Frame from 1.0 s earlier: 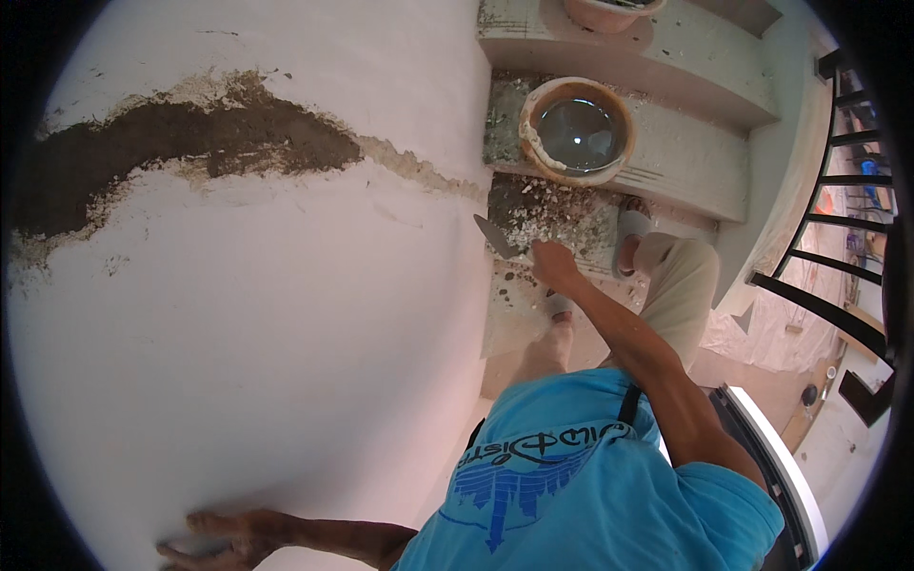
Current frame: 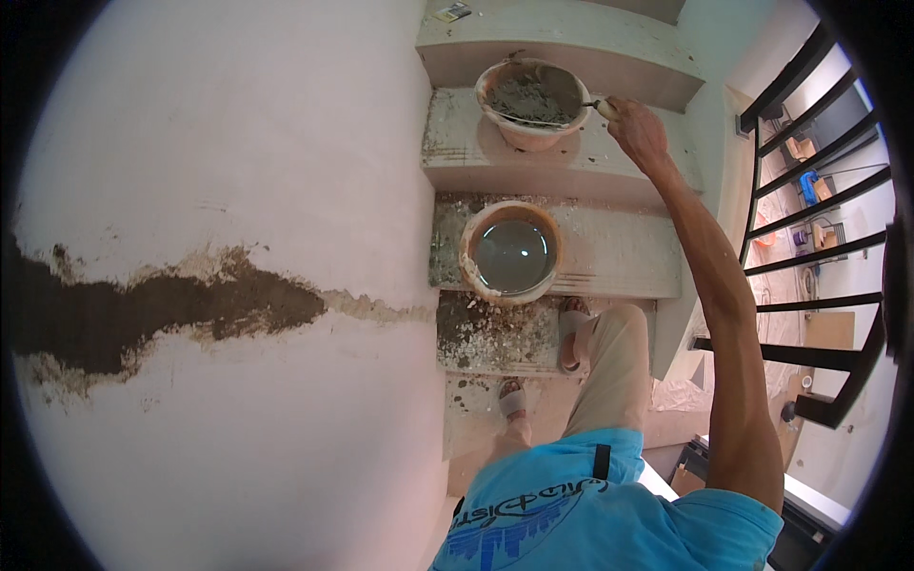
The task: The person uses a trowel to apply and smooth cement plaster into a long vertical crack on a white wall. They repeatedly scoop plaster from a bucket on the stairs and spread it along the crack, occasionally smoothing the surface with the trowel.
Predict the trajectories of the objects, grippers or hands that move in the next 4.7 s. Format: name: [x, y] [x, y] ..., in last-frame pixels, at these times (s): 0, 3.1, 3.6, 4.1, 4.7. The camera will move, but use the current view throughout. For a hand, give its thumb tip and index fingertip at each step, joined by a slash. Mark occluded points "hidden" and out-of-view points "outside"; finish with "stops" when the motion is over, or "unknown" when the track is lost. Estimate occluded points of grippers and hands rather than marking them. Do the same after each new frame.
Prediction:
pointed metal trowel with pale handle: [577, 106] [536, 99] [529, 123] [464, 337] [412, 351]
right hand: [616, 120]/[611, 103] [563, 109]/[570, 114] [560, 141]/[567, 153] [510, 360]/[501, 349] [456, 392]/[440, 371]

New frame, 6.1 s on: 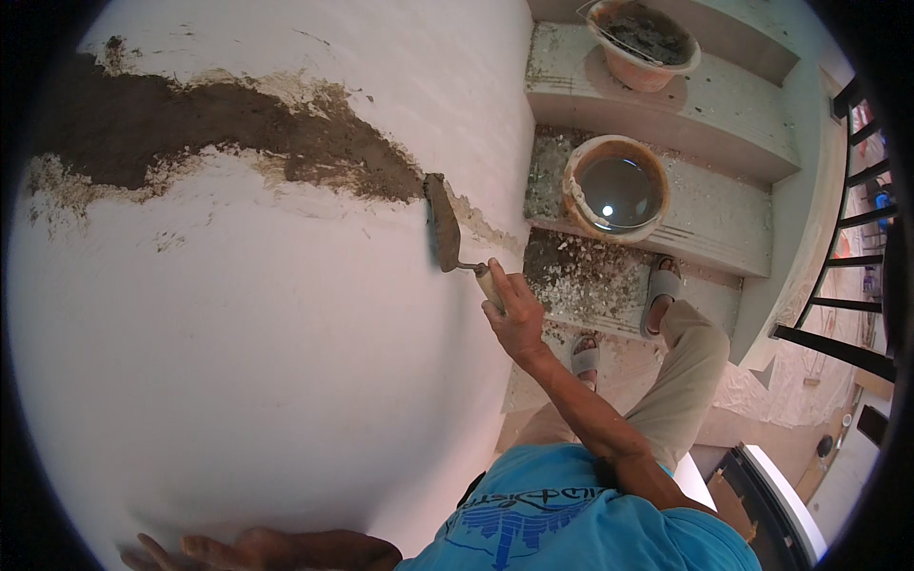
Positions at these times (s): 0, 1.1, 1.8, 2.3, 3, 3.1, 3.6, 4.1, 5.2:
pointed metal trowel with pale handle: [450, 250] [436, 266] [427, 269] [444, 275] [419, 272] [431, 276] [424, 248] [451, 256] [440, 279]
right hand: [489, 304]/[493, 259] [472, 353]/[486, 287] [475, 363]/[484, 289] [487, 359]/[493, 293] [482, 367]/[488, 287] [489, 363]/[495, 284] [463, 331]/[470, 268] [499, 341]/[504, 270] [493, 357]/[497, 291]

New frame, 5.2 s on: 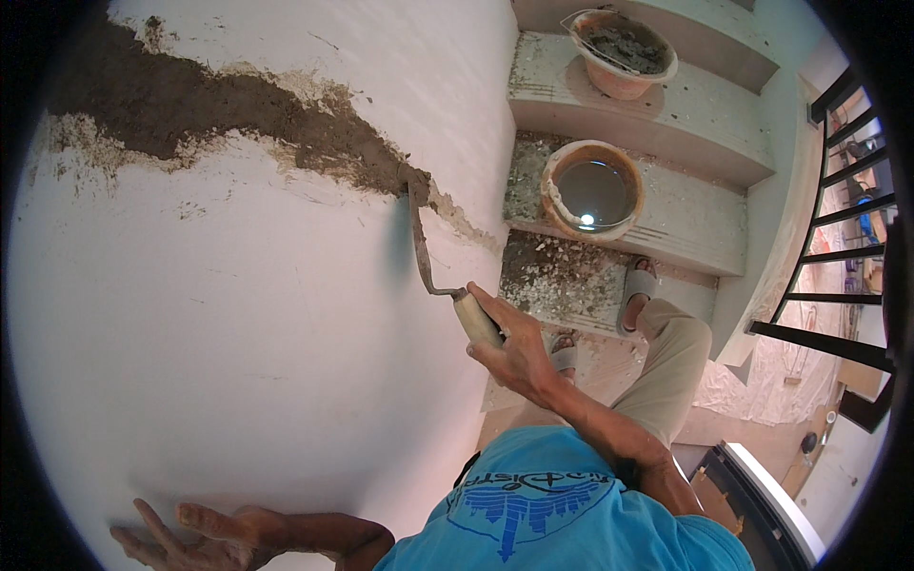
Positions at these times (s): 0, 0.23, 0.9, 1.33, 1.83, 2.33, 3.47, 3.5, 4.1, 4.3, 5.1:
pointed metal trowel with pale handle: [426, 270] [447, 267] [432, 261] [440, 264] [433, 265] [435, 262] [443, 258] [442, 255] [439, 246] [432, 269] [446, 260]
right hand: [475, 344]/[478, 282] [483, 342]/[489, 282] [474, 328]/[477, 270] [482, 333]/[487, 275] [474, 337]/[480, 279] [478, 336]/[483, 277] [478, 327]/[484, 270] [477, 326]/[485, 269] [478, 324]/[486, 263] [475, 344]/[477, 286] [479, 334]/[490, 275]

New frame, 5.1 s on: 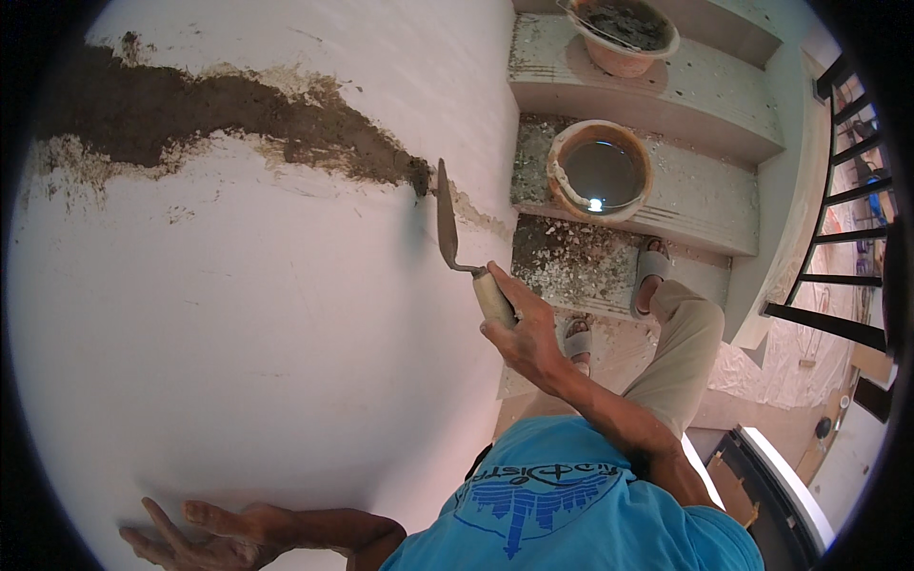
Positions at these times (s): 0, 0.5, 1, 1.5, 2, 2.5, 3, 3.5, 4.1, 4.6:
pointed metal trowel with pale handle: [450, 247] [429, 242] [431, 248] [432, 255] [439, 259] [445, 251] [454, 267] [439, 258] [444, 253] [436, 256]
right hand: [488, 322]/[496, 261] [476, 319]/[478, 254] [487, 326]/[481, 264] [481, 331]/[482, 269] [484, 332]/[483, 274] [490, 320]/[490, 264] [493, 331]/[495, 278] [484, 328]/[486, 271] stops

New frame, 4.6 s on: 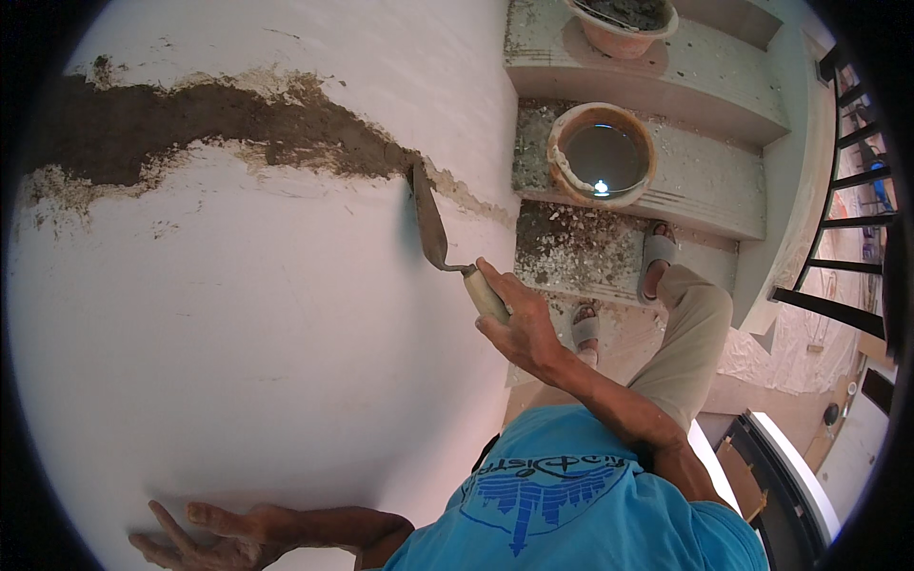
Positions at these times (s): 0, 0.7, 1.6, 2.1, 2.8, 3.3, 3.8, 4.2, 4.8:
pointed metal trowel with pale handle: [436, 248] [450, 246] [441, 251] [449, 260] [451, 232] [446, 235] [429, 245] [418, 247] [434, 260]
left hand: [190, 509]/[145, 497] [185, 506]/[147, 498] [188, 504]/[147, 498] [190, 502]/[147, 497] [183, 499]/[153, 491] stops
right hand: [482, 321]/[485, 259] [490, 315]/[494, 258] [489, 319]/[486, 263] [498, 325]/[494, 270] [498, 309]/[498, 249] [500, 307]/[493, 248] [490, 318]/[481, 255] [483, 322]/[474, 257] [499, 334]/[490, 272]

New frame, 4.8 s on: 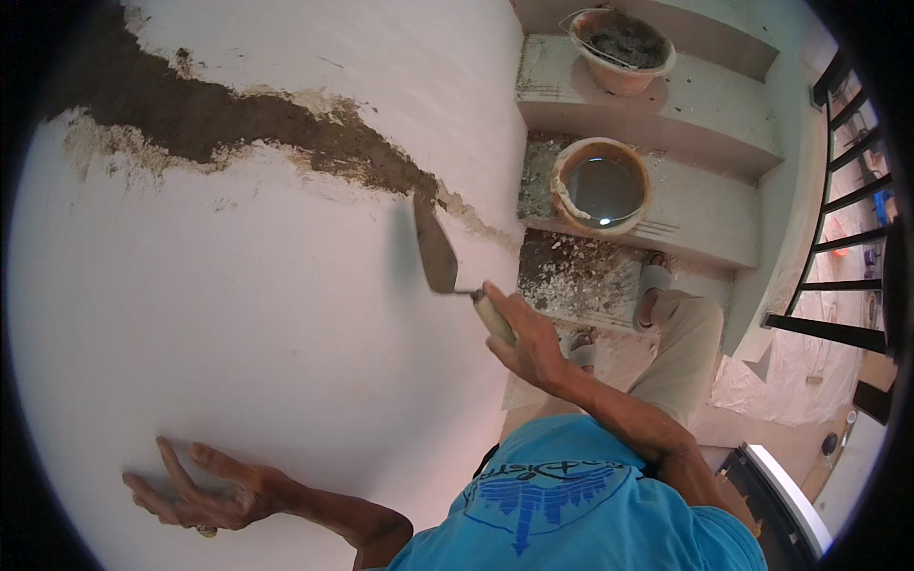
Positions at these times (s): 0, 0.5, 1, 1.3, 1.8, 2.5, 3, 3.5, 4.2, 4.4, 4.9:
pointed metal trowel with pale handle: [441, 270] [455, 247] [456, 263] [437, 238] [547, 238] [651, 50] [629, 36] [626, 43] [619, 41] [625, 39] [606, 132]
left hand: [185, 443]/[161, 438] [189, 441]/[164, 436] [188, 444]/[166, 434] [188, 448]/[166, 440] [220, 449]/[182, 443] [207, 385]/[150, 419] [199, 401]/[140, 424] [201, 382]/[139, 412] [199, 390]/[140, 409] [200, 390]/[138, 404] [203, 389]/[143, 411]
right hand: [495, 341]/[490, 283] [493, 315]/[493, 260] [499, 328]/[494, 275] [476, 306]/[477, 250] [600, 297]/[587, 265] [687, 76]/[690, 73] [659, 47]/[661, 47] [648, 51]/[651, 48] [649, 56]/[646, 54] [659, 59]/[652, 57] [647, 157]/[633, 147]

